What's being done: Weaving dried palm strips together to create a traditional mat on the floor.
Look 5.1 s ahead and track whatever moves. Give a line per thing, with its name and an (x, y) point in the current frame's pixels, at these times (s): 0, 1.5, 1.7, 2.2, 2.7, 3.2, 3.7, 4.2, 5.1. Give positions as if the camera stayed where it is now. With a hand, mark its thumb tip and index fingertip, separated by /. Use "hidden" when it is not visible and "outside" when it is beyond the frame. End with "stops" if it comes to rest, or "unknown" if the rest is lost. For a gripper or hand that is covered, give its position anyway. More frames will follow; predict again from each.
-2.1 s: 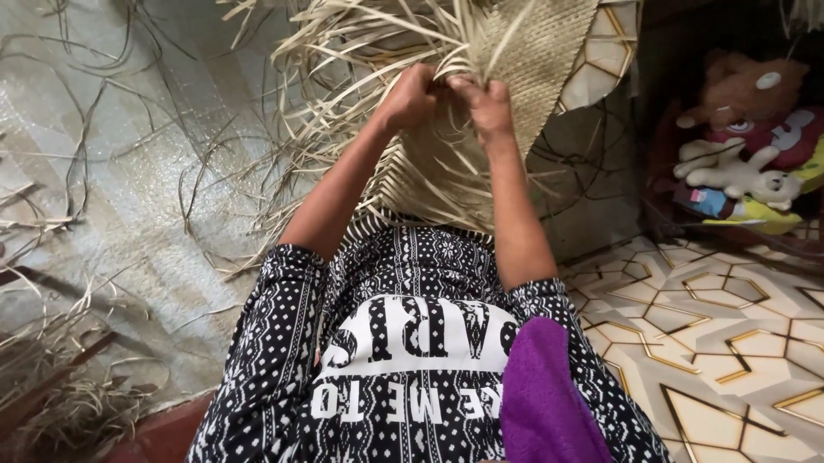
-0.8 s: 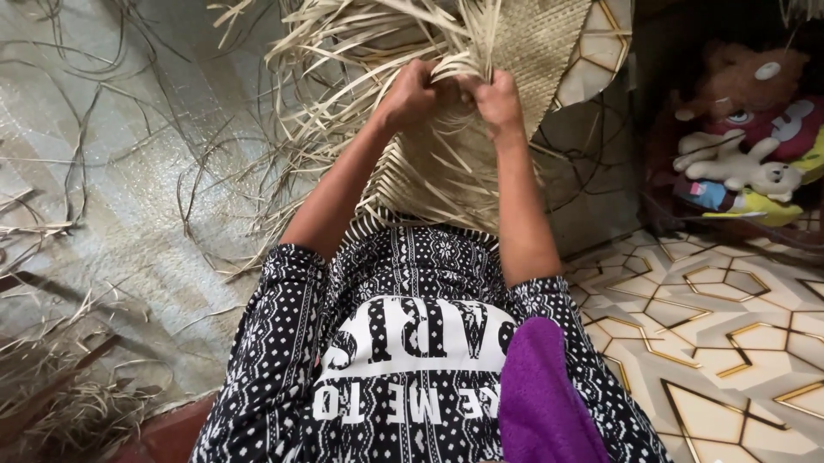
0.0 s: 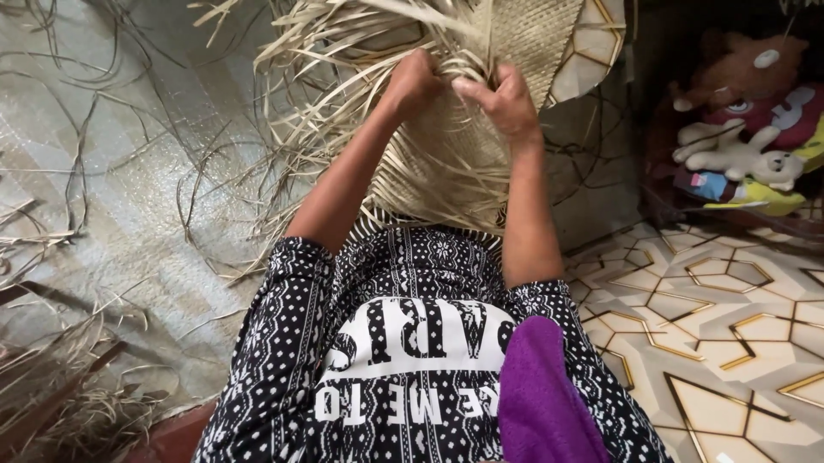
bunch of dried palm strips: (466, 51) (469, 53) (461, 46) (460, 51) (469, 53) (467, 66) (434, 47) (404, 30) (397, 43)
left hand: (442, 87)/(444, 86) (441, 84)/(441, 83) (444, 86)/(440, 85) (432, 88)/(441, 72) (438, 80)/(439, 77) (448, 73)/(453, 59) unknown
right hand: (456, 87)/(457, 80) (477, 94)/(470, 90) (455, 74)/(451, 69) (472, 70)/(459, 51) (462, 83)/(481, 47) (436, 145)/(453, 116) (421, 154)/(455, 120) (419, 156)/(456, 114) (515, 190)/(544, 218)

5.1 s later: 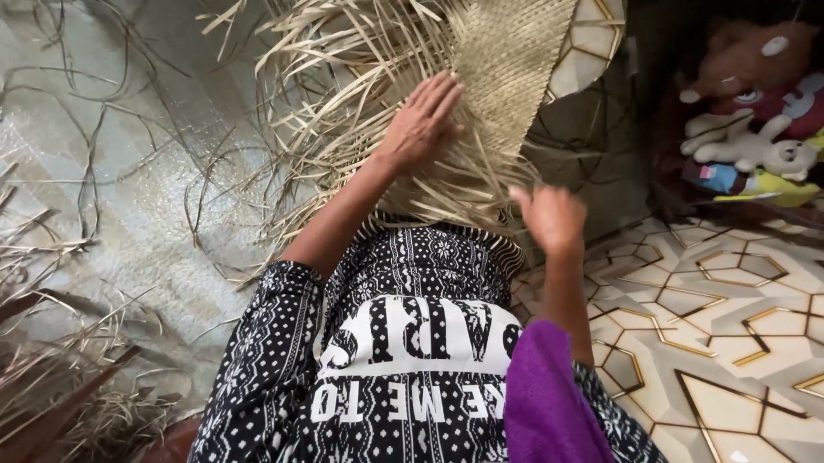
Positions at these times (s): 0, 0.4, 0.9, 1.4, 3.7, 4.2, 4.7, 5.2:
long single palm strip: hidden hidden hidden hidden (680, 189) (417, 77) (312, 155) (421, 84)
left hand: (465, 126)/(462, 82) (469, 145)/(471, 102) (470, 144)/(474, 103) (477, 141)/(467, 91) (452, 92)/(454, 76) (380, 96)/(386, 76) (168, 242)/(164, 244) (394, 94)/(387, 112)
right hand: (513, 190)/(544, 217) (464, 76)/(449, 59) (463, 83)/(456, 77) (456, 88)/(459, 77) outside (451, 67)/(456, 67) (452, 68)/(460, 71) (458, 60)/(458, 63)

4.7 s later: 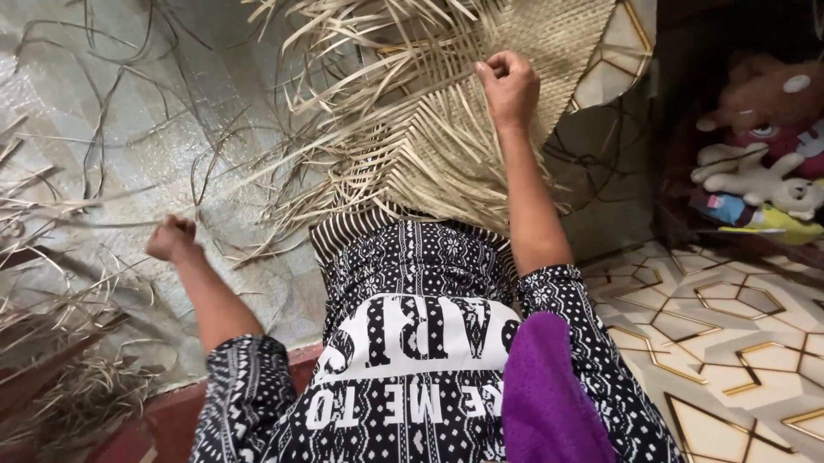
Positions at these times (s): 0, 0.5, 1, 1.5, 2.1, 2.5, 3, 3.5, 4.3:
bunch of dried palm strips: (418, 49) (418, 49) (417, 53) (426, 63) (432, 51) (435, 46) (456, 36) (455, 23) (462, 49)
long single palm strip: (328, 139) (449, 79) hidden hidden hidden hidden hidden hidden hidden
left hand: (173, 211)/(169, 213) (420, 86)/(410, 104) (420, 100)/(424, 104) (426, 94)/(418, 107) (431, 85)/(434, 89) (431, 90)/(435, 95) (437, 82)/(435, 95) (442, 85)/(437, 97) (437, 79)/(448, 70)
right hand: (482, 66)/(490, 70) (491, 58)/(489, 62) (428, 75)/(434, 87) (434, 110)/(438, 101) (448, 70)/(441, 69) (435, 65)/(441, 48) (458, 69)/(466, 76) (451, 32)/(450, 33) (454, 74)/(465, 63)

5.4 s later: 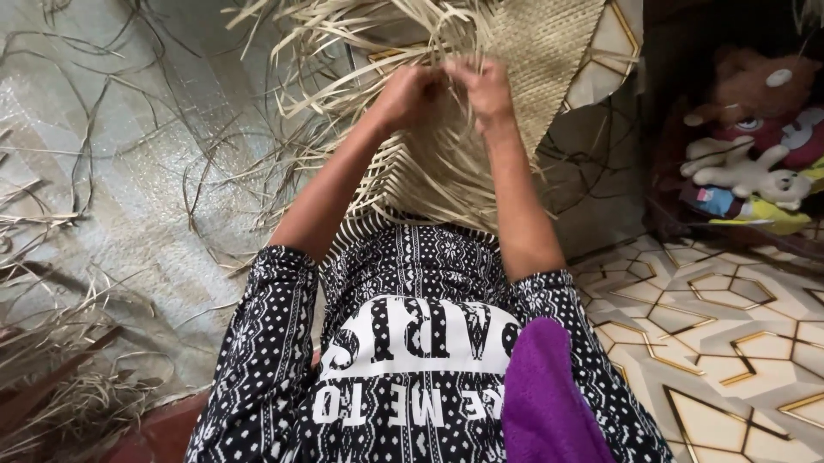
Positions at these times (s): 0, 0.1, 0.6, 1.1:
right hand: (450, 66)/(448, 62) (451, 37)/(450, 35) (445, 94)/(460, 86) (454, 98)/(464, 106)

